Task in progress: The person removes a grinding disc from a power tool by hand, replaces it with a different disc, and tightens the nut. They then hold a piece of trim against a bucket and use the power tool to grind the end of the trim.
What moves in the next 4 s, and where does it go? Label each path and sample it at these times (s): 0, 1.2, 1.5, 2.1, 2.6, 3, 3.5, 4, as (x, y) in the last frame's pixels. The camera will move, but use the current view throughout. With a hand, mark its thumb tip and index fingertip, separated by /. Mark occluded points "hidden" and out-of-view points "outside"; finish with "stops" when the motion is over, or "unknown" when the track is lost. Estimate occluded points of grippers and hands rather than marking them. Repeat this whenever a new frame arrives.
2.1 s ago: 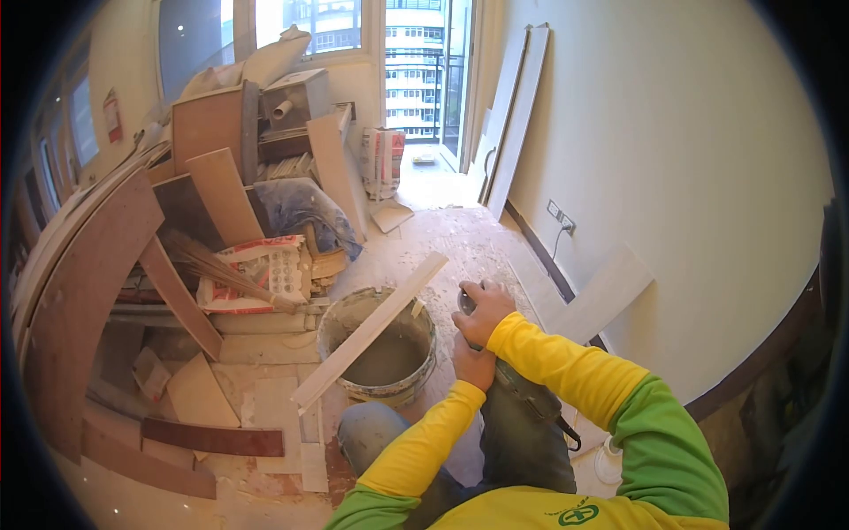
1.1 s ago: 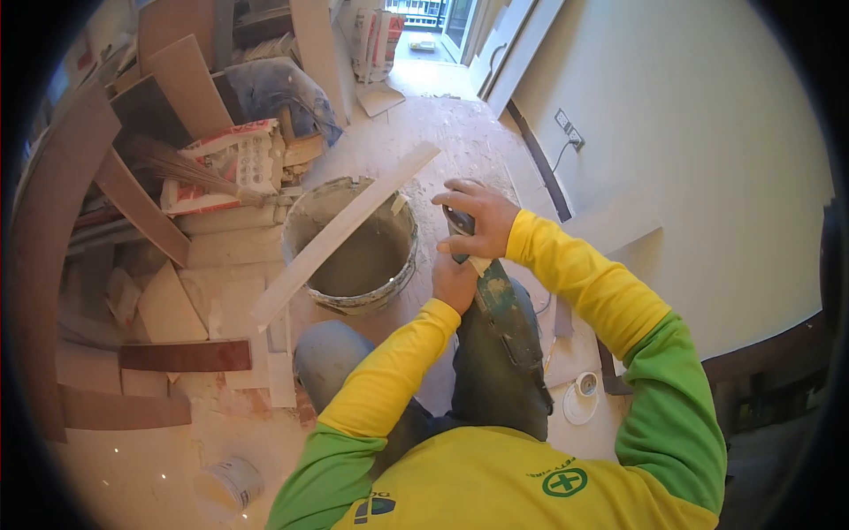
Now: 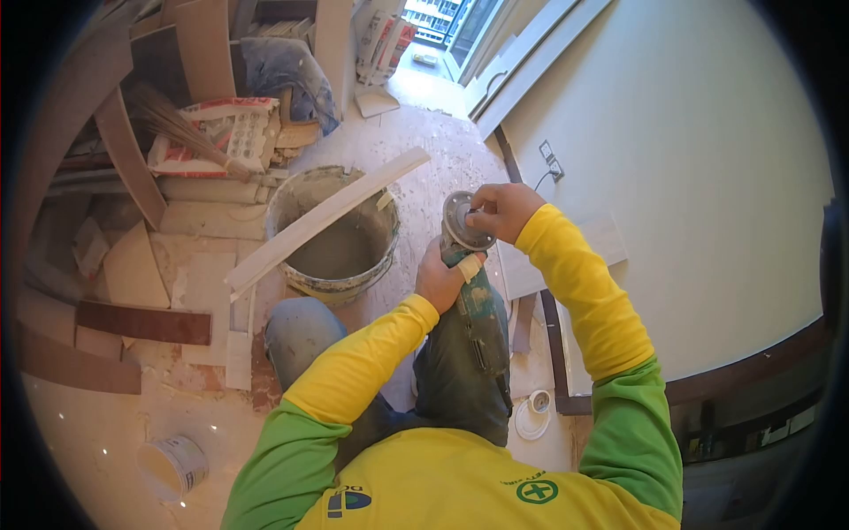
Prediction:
teal angle grinder: (475, 291) (466, 303) (430, 301) (420, 303) (423, 302) (434, 293) (454, 294) (452, 293)
silver perforated disc: (467, 220) (531, 210) (520, 329) (527, 368) (523, 374) stops
metal flange washer: hidden (453, 219) (413, 223) (408, 224) (407, 223) (409, 223) (436, 221) (466, 205)
left hand: (477, 253)/(460, 236) (466, 249)/(453, 233) (425, 247)/(421, 242) (414, 244)/(417, 249) (416, 245)/(415, 250) (426, 248)/(418, 243) (454, 253)/(430, 235) (453, 252)/(430, 230)
right hand: (472, 217)/(477, 203) (545, 199)/(534, 209) (528, 326)/(523, 335) (530, 369)/(520, 370) (494, 323)/(496, 333) (456, 334)/(457, 348) (452, 227)/(450, 202) (472, 188)/(465, 219)

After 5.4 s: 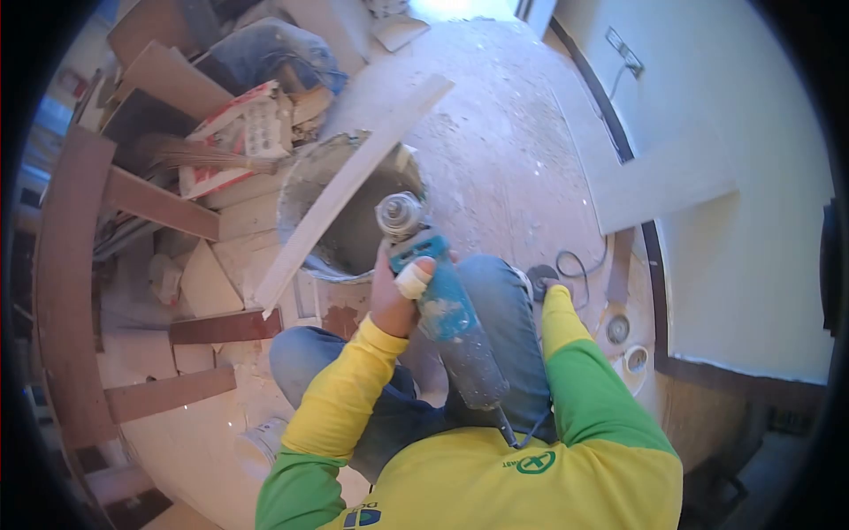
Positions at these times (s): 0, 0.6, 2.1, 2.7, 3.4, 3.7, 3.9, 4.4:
teal angle grinder: (443, 305) (455, 307) (450, 318) (453, 318) stops
dark gray grinding disc: (541, 281) (517, 170) (381, 217) (404, 205) (415, 200) stops
metal lock nut: hidden hidden hidden (382, 216) (396, 201) (390, 204) (399, 200) (385, 208)
left hand: (428, 255)/(423, 227) (441, 254)/(425, 212) (438, 261)/(420, 218) (438, 261)/(419, 215) stops
right hand: (533, 276)/(538, 284) (556, 165)/(559, 181) (397, 193)/(397, 180) (404, 215)/(373, 203) (413, 211)/(387, 186) (407, 213)/(382, 185) (414, 205)/(400, 178) (393, 210)/(387, 188)

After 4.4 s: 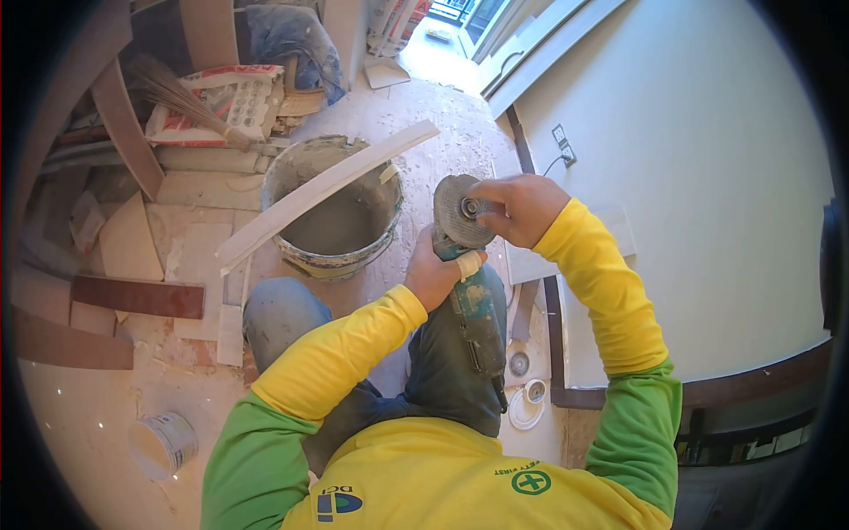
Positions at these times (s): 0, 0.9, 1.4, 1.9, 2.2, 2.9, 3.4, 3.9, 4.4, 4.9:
teal angle grinder: (474, 298) (472, 304) (475, 321) (470, 318) (461, 290) (567, 174) (524, 180) (464, 201) (457, 209) (513, 166)
dark gray grinding disc: (466, 211) (474, 213) (482, 235) (478, 223) (459, 193) (610, 74) (568, 95) (474, 123) (461, 142) (505, 119)
metal lock nut: (470, 207) (481, 212) (474, 204) (466, 196) (462, 191) (609, 70) (568, 92) hidden hidden hidden
long pale trim strip: (325, 187) (325, 187) (325, 187) (325, 187) (325, 187) (325, 187) (325, 187) (325, 187) (325, 187) (347, 174)
left hand: (482, 252)/(459, 223) (484, 256)/(463, 226) (495, 286)/(483, 237) (482, 271)/(462, 229) (468, 238)/(447, 207) (496, 268)/(474, 190) (467, 247)/(468, 204) (449, 281)/(436, 245) (440, 276)/(427, 256) (327, 201)/(327, 168)
right hand: (479, 210)/(474, 195) (457, 221)/(481, 171) (469, 265)/(458, 209) (458, 237)/(468, 185) (482, 220)/(506, 174) (525, 190)/(555, 160) (527, 167)/(506, 155) (464, 198)/(442, 194) (450, 199)/(446, 195) (504, 167)/(512, 159)

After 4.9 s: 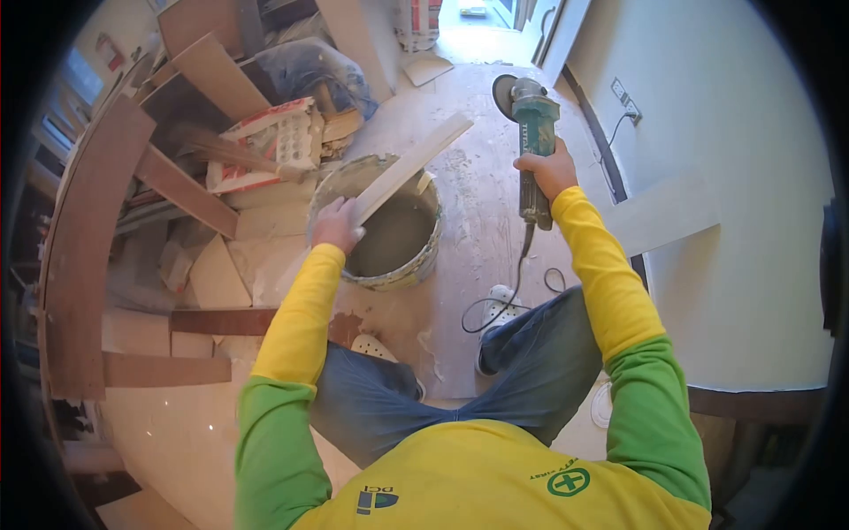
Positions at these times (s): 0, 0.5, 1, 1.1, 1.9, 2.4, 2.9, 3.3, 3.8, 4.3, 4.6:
teal angle grinder: (535, 148) (517, 142) (507, 145) (506, 146) (495, 150) (494, 150) (472, 161) (514, 137) (501, 150) (482, 160) (455, 182)
dark gray grinding disc: (509, 97) (494, 109) (483, 114) (478, 116) (463, 124) (458, 125) (434, 146) (494, 110) (468, 125) (448, 141) (412, 170)
right hand: (521, 154)/(535, 139) (505, 150)/(520, 137) (497, 152)/(513, 139) (497, 155)/(513, 141) (489, 165)/(501, 140) (488, 165)/(497, 139) (478, 186)/(481, 159) (505, 147)/(521, 134) (497, 163)/(508, 143) (483, 178)/(492, 152) (468, 206)/(465, 172)

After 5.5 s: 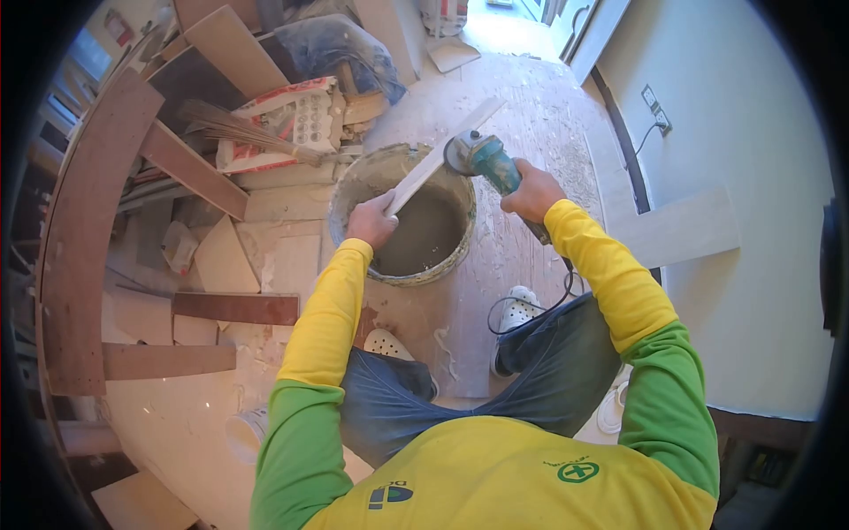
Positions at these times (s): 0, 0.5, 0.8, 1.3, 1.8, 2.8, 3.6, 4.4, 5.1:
teal angle grinder: (500, 174) (501, 175) (477, 203) (471, 205) (517, 163) (525, 143) (495, 194) (476, 218) (401, 297)
dark gray grinding disc: (462, 155) (465, 157) (435, 188) (431, 189) (483, 139) (497, 120) (443, 174) (429, 196) (349, 290)
long pale trim strip: (409, 187) (408, 187) (408, 192) (404, 192) (413, 185) (420, 179) (403, 207) (385, 222) (375, 224)
left hand: (393, 214)/(391, 186) (392, 216)/(386, 189) (393, 216)/(386, 190) (392, 216)/(386, 189) (392, 215)/(385, 189) (392, 213)/(387, 189) (296, 250)/(286, 257) (312, 275)/(321, 284) (315, 276)/(322, 285)
right hand: (506, 198)/(513, 167) (508, 199)/(513, 170) (494, 226)/(492, 188) (489, 228)/(488, 192) (518, 184)/(527, 157) (523, 163)/(534, 143) (501, 219)/(500, 176) (474, 246)/(479, 207) (417, 322)/(406, 274)

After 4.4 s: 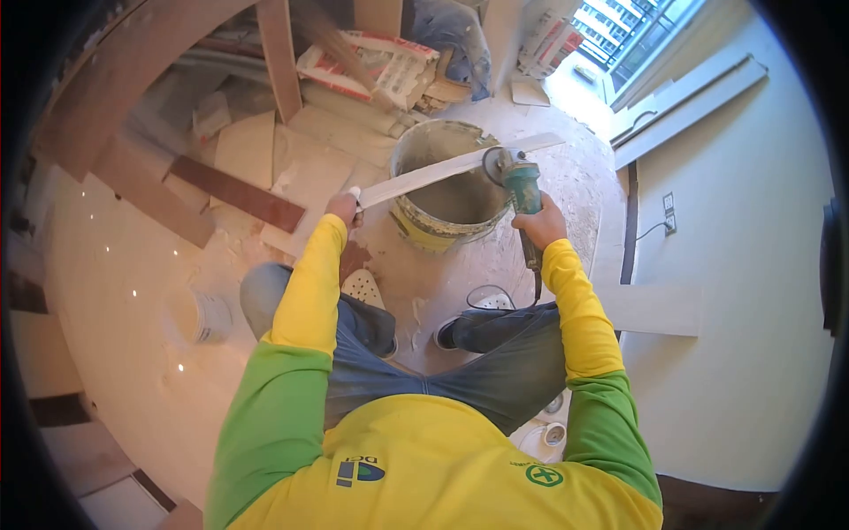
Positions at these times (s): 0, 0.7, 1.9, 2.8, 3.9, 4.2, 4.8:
teal angle grinder: (525, 199) (448, 222) (421, 230) (418, 231) (467, 205) (516, 183) (437, 225)
dark gray grinding disc: (500, 166) (407, 197) (380, 207) (378, 207) (434, 180) (490, 158) (399, 200)
right hand: (516, 216)/(529, 194) (453, 247)/(460, 208) (424, 257)/(436, 212) (424, 258)/(434, 216) (467, 232)/(481, 197) (505, 202)/(521, 182) (443, 250)/(454, 207)

